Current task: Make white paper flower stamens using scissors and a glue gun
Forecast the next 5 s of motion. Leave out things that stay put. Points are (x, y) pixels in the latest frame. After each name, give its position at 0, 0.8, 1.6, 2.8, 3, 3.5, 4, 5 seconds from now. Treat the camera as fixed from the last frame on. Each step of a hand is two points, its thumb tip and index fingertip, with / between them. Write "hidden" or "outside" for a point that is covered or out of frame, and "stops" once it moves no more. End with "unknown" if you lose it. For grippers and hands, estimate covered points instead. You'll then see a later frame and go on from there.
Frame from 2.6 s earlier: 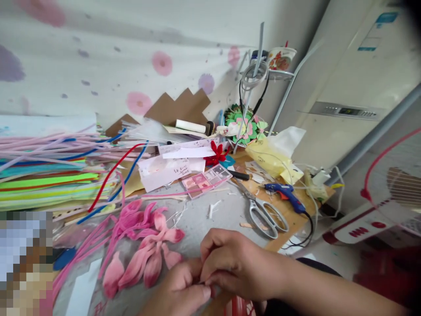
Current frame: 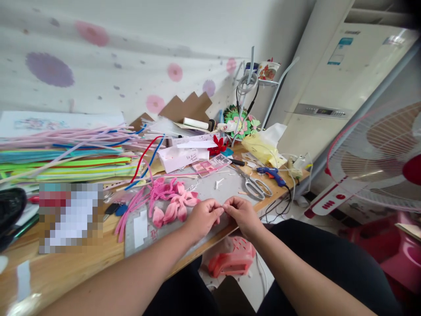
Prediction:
blue hot glue gun: (272, 174) (272, 174) (272, 174) (272, 174) (272, 174) (269, 170) (273, 181) (235, 208)
white paper strip: (222, 206) (215, 197) (216, 186) (210, 196) (213, 197) (213, 196) (211, 193) (205, 190)
left hand: (225, 208)/(222, 215) (214, 197)/(213, 206) (218, 186)/(216, 190) (210, 198)/(208, 190) (212, 199)/(210, 202) (214, 196)/(210, 204) (212, 194)/(209, 201) (205, 192)/(203, 196)
right hand: (221, 205)/(225, 211) (220, 181)/(219, 184) (219, 186)/(221, 186) (230, 194)/(224, 187) (253, 180)/(250, 178) (274, 171)/(276, 170) (263, 187)/(261, 188) (230, 209)/(230, 209)

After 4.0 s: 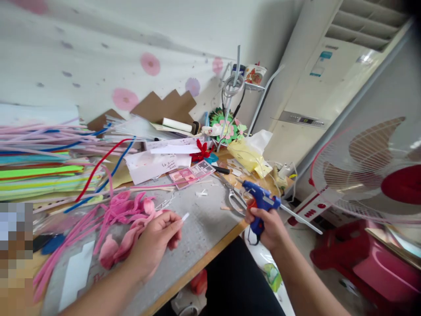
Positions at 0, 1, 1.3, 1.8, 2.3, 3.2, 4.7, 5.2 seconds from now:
blue hot glue gun: (261, 198) (214, 232) (224, 224) (225, 225) (225, 224) (225, 225) (227, 226) (253, 204)
left hand: (186, 219)/(182, 229) (177, 216)/(175, 222) (179, 217)/(178, 219) (180, 221)/(181, 222) (181, 222)/(182, 222) (181, 224)/(183, 224) (181, 224)/(182, 224) (183, 222)/(184, 224)
right hand: (250, 206)/(247, 206) (209, 236)/(209, 237) (212, 237)/(214, 235) (214, 241)/(216, 243) (215, 242)/(217, 244) (215, 241)/(218, 244) (218, 243)/(221, 240) (242, 210)/(244, 209)

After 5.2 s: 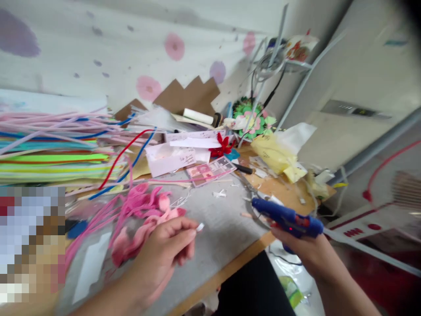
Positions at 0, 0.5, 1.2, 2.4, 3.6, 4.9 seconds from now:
blue hot glue gun: (288, 219) (286, 206) (284, 191) stops
white paper strip: (200, 227) (196, 221) (192, 216) (193, 221) (198, 242) (200, 257)
thin white paper stick: hidden (218, 223) hidden (202, 224) (203, 241) (201, 268)
left hand: (198, 229)/(199, 231) (199, 224)/(196, 230) (195, 219)/(191, 228) (196, 224)/(193, 230) (198, 245)/(196, 250) (198, 257)/(194, 261)

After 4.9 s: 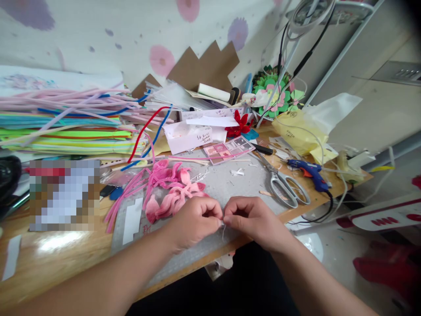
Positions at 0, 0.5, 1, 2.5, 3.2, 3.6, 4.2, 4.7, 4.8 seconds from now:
white paper strip: (222, 223) (222, 220) (222, 221) (223, 214) (222, 215) (223, 217) (210, 232) (207, 235) (205, 237)
thin white paper stick: (224, 232) (226, 233) (226, 232) (232, 222) hidden hidden hidden hidden hidden
left hand: (220, 223)/(217, 225) (218, 222)/(217, 224) (218, 222)/(216, 225) (219, 215)/(218, 222) (220, 216)/(220, 223) (221, 217)/(223, 224) (222, 212)/(222, 223) stops
right hand: (222, 219)/(227, 223) (229, 216)/(225, 223) (225, 225)/(226, 219) (231, 208)/(225, 218) (224, 212)/(225, 216) (225, 214)/(229, 217) (229, 216)/(224, 222) (227, 214)/(223, 217) (227, 214)/(222, 214)

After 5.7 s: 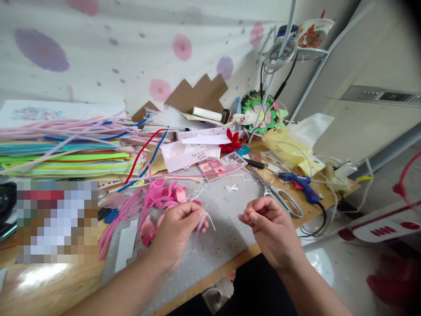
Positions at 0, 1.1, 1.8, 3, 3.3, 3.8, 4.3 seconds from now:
white paper strip: (199, 226) (159, 229) (162, 233) (179, 245) (177, 245) (179, 244) (174, 249)
thin white paper stick: (210, 221) (169, 216) (176, 221) hidden hidden hidden hidden
left hand: (206, 211)/(207, 222) (168, 210)/(167, 218) (171, 211)/(172, 218) (181, 216)/(178, 229) (180, 216)/(178, 230) (180, 216)/(181, 226) (179, 221)/(180, 231)

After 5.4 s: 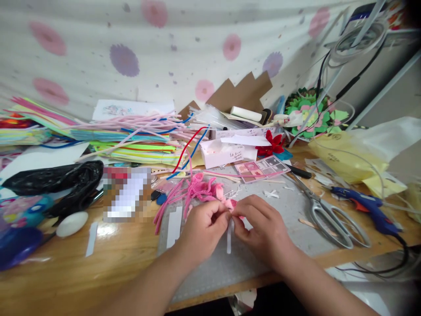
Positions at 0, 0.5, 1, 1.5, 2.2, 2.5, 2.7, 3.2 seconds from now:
white paper strip: (230, 236) (233, 239) (233, 236) (234, 237) (243, 224) (239, 230) (243, 223) (244, 227)
left hand: (229, 214)/(230, 223) (227, 217)/(226, 225) (226, 219)/(224, 227) (233, 218)/(230, 226) (248, 231)/(243, 226) (245, 224)/(245, 232) (241, 223)/(239, 235) (243, 227)/(240, 237)
right hand: (238, 212)/(231, 218) (237, 220)/(229, 220) (239, 218)/(232, 221) (245, 216)/(239, 216) (251, 219)/(250, 224) (248, 218)/(248, 223) (255, 216)/(247, 218) (248, 224)/(248, 235)

